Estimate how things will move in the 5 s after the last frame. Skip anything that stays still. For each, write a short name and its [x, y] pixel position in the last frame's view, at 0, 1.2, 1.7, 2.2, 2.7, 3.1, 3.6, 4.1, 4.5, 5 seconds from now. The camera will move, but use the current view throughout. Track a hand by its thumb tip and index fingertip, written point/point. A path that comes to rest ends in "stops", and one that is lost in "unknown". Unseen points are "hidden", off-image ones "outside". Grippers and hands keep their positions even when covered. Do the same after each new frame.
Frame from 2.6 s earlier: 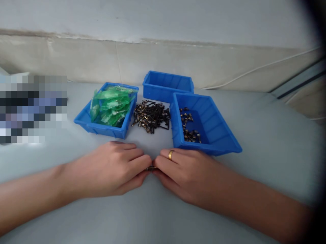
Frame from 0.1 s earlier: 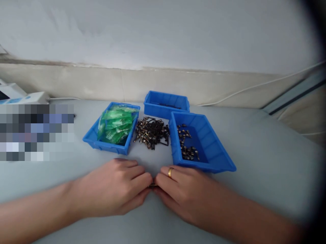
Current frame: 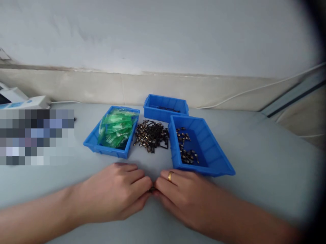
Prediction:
small brass and dark metal fitting: [153, 190] [153, 186] [155, 187] [150, 184] [152, 188] [154, 192] [172, 170] hidden hidden hidden
left hand: [152, 189]/[141, 197] [150, 187]/[142, 195] [153, 192]/[150, 192] [140, 190]/[146, 193] [141, 196]/[143, 200] [147, 192]/[145, 200] [150, 196]/[147, 197] [147, 188]/[138, 193] [137, 160]/[137, 162] [137, 176]/[140, 175]
right hand: [162, 192]/[163, 201] [161, 187]/[163, 199] [162, 187]/[160, 198] [158, 188]/[159, 196] [163, 192]/[151, 190] [163, 189]/[153, 191] [175, 168]/[171, 169] [167, 180]/[158, 177] [165, 181]/[160, 181] [150, 195]/[141, 173]

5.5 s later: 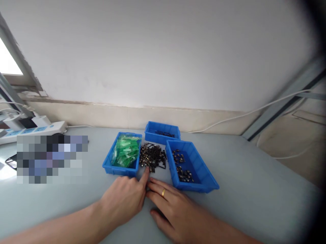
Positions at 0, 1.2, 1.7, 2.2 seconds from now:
left hand: [139, 188]/[146, 169] [139, 198]/[141, 194] [143, 191]/[140, 195] [142, 194]/[141, 196]
right hand: [151, 213]/[142, 193] [153, 212]/[144, 195] stops

